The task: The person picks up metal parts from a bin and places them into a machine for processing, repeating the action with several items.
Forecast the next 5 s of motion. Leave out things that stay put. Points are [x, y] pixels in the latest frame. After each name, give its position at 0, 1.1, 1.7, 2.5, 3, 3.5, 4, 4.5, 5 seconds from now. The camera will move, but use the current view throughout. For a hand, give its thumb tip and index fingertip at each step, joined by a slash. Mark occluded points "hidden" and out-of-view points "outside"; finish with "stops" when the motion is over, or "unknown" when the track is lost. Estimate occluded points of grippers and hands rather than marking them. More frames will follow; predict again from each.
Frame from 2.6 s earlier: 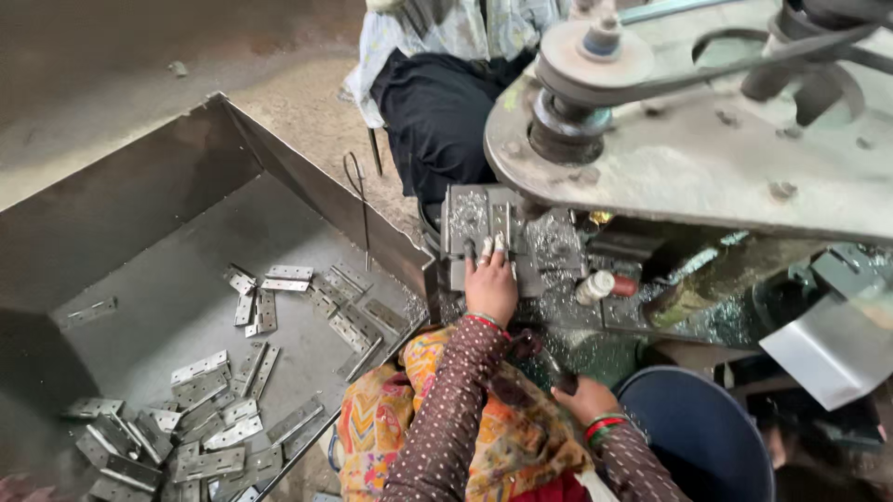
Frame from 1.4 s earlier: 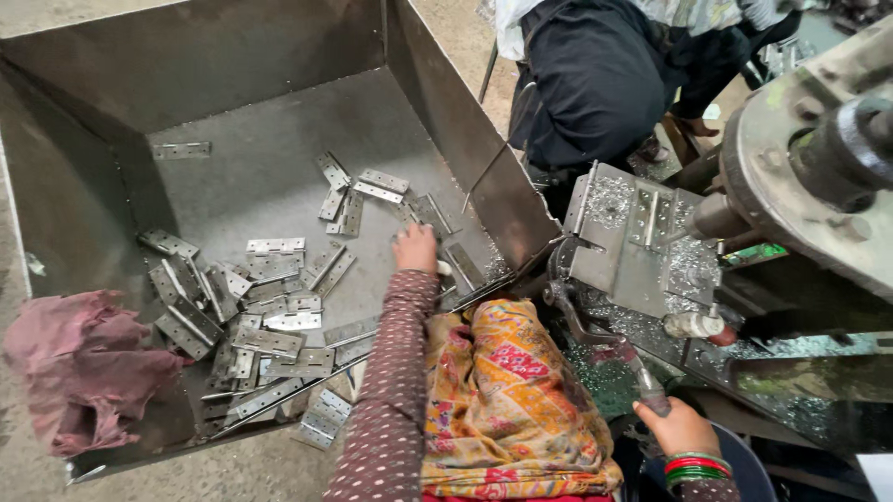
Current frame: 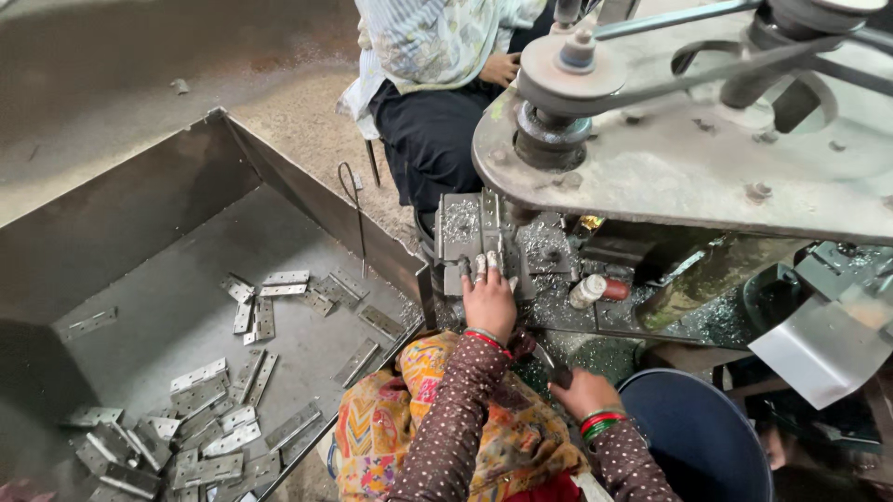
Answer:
machine lever with dark handle: [557, 372] [557, 392] [559, 389] [561, 362] [561, 366] [564, 371] [561, 358] [564, 376] [563, 384]
steel hinge: [493, 259] [497, 237] [493, 221] [493, 263] [503, 278] [504, 263] [498, 253] stops
left hand: [503, 287]/[500, 279] [501, 270]/[500, 269] [502, 261]/[501, 258] [524, 288]/[521, 272] [515, 311]/[508, 290] [516, 288]/[505, 281] [510, 280]/[503, 270] stops
right hand: [551, 390]/[572, 390] [547, 400]/[561, 409] [551, 395]/[565, 394] [555, 376]/[572, 368] [557, 381]/[572, 376] [559, 387]/[574, 383] [556, 374]/[568, 369] [555, 389]/[573, 384] [552, 392]/[565, 391]

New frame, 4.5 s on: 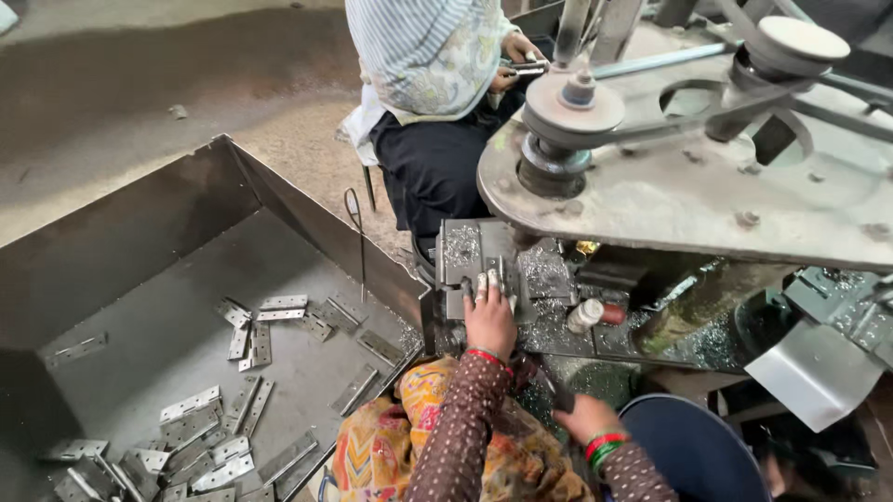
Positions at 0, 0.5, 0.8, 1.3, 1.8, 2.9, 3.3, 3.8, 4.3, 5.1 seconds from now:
machine lever with dark handle: [561, 397] [560, 406] [555, 414] [557, 414] [577, 394] [593, 387] [590, 382] [579, 387] [545, 415] hidden
steel hinge: [498, 275] [495, 269] [495, 257] [493, 244] [486, 257] stops
steel hinge: [340, 314] [340, 314] [340, 314] [340, 314] [340, 314] [329, 397] [321, 396] [305, 403] hidden hidden
left hand: [507, 306]/[501, 292] [504, 303]/[501, 294] [501, 294]/[498, 290] [505, 287]/[501, 286] [386, 324]/[370, 310] [323, 404]/[318, 392] [321, 404]/[310, 393] [306, 419]/[299, 397] [418, 329]/[419, 323] [525, 386]/[526, 384]
right hand: [552, 411]/[570, 405] [549, 414]/[562, 412] [548, 424]/[564, 423] [550, 428]/[564, 433] [569, 408]/[592, 408] [600, 422]/[577, 410] [571, 398]/[577, 386] [586, 422]/[567, 408] [545, 437]/[564, 434] [516, 409]/[526, 409]

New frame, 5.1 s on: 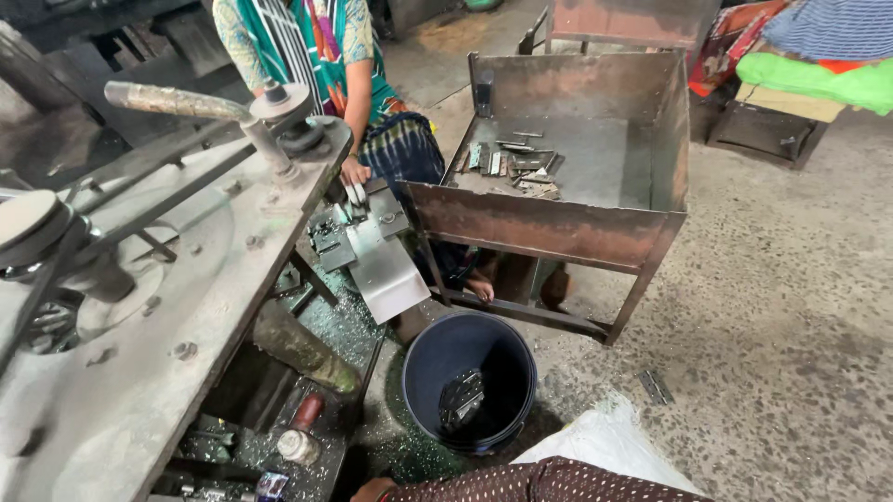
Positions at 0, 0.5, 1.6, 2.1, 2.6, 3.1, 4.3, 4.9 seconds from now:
machine lever with dark handle: hidden hidden [391, 480] [421, 471] [401, 471] [419, 474] [400, 470] [387, 479]
left hand: [391, 482]/[390, 477] outside outside outside outside outside outside outside
right hand: outside outside [403, 493]/[405, 465] [426, 485]/[416, 463] [414, 488]/[420, 457] [417, 486]/[427, 459] [408, 482]/[412, 459] [398, 491]/[402, 463]

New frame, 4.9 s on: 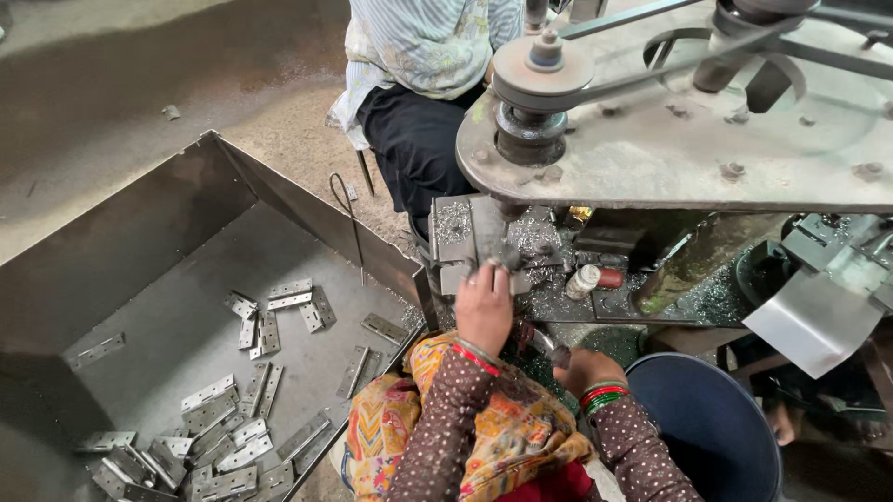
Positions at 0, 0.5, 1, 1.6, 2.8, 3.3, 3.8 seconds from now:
machine lever with dark handle: [558, 356] [560, 358] [558, 356] [560, 358] [558, 371] [562, 380] [559, 383]
steel hinge: [500, 255] [480, 274] [494, 266] [478, 274] [488, 246] [491, 237] [487, 229]
left hand: [517, 280]/[505, 276] [502, 283]/[480, 264] [505, 288]/[501, 275] [474, 299]/[462, 285] [500, 274]/[494, 263] [500, 267]/[497, 261] [493, 266]/[492, 265]
right hand: [555, 370]/[574, 366] [557, 373]/[575, 367] [556, 374]/[575, 368] [558, 373]/[575, 368] [552, 383]/[566, 381] [552, 388]/[572, 386] [551, 393]/[574, 398]

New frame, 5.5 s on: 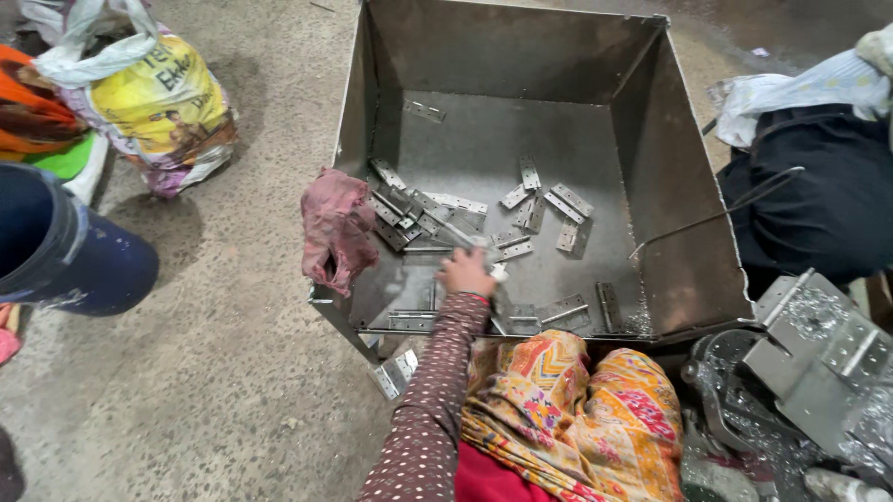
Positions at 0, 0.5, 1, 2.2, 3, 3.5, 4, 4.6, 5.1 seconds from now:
steel hinge: [851, 351] [851, 351] [851, 351] [851, 351] [851, 351] [851, 351] [886, 329] hidden hidden
steel hinge: hidden hidden [529, 274] [809, 379] [811, 415] [811, 369] [831, 359] [844, 350] [858, 338]
left hand: [496, 279]/[476, 246] [480, 242]/[484, 222] [539, 293]/[541, 280] [753, 395]/[787, 376] [763, 433]/[778, 404] [796, 401]/[793, 376] [808, 390]/[803, 371] [801, 382]/[794, 370] [820, 369]/[815, 361]

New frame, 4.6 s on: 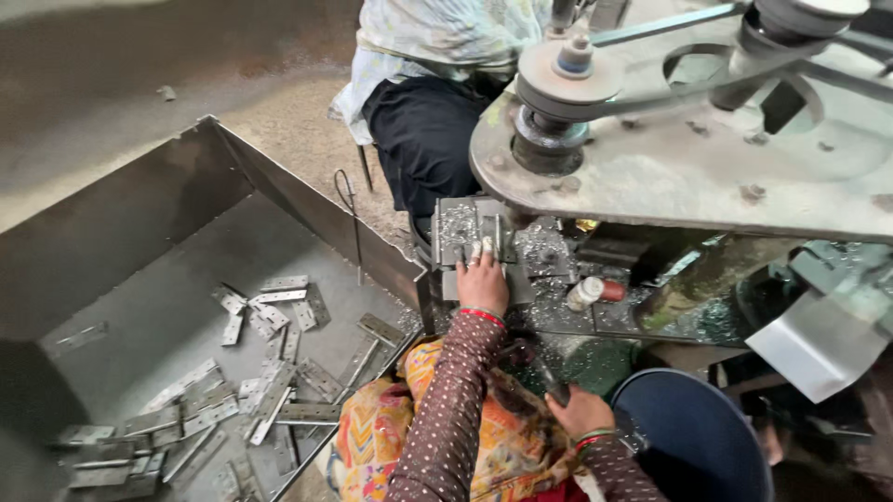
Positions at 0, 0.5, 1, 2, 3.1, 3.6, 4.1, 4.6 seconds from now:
machine lever with dark handle: [557, 389] [558, 385] [564, 359] [559, 368] [561, 374] [559, 368] [576, 376] [569, 375]
steel hinge: [493, 233] [491, 219] [518, 295] [495, 260] [494, 236] [488, 220] [498, 233] [498, 233]
left hand: [499, 269]/[494, 263] [498, 252]/[496, 247] [524, 322]/[521, 301] [504, 290]/[495, 274] [501, 267]/[496, 261] [499, 262]/[496, 257] [389, 366]/[386, 345] [318, 408]/[311, 404]
right hand: [549, 393]/[569, 396] [551, 389]/[568, 390] [556, 377]/[581, 376] [551, 383]/[574, 384] [551, 393]/[569, 393] [550, 385]/[568, 384] [564, 390]/[592, 383] [560, 390]/[584, 389]

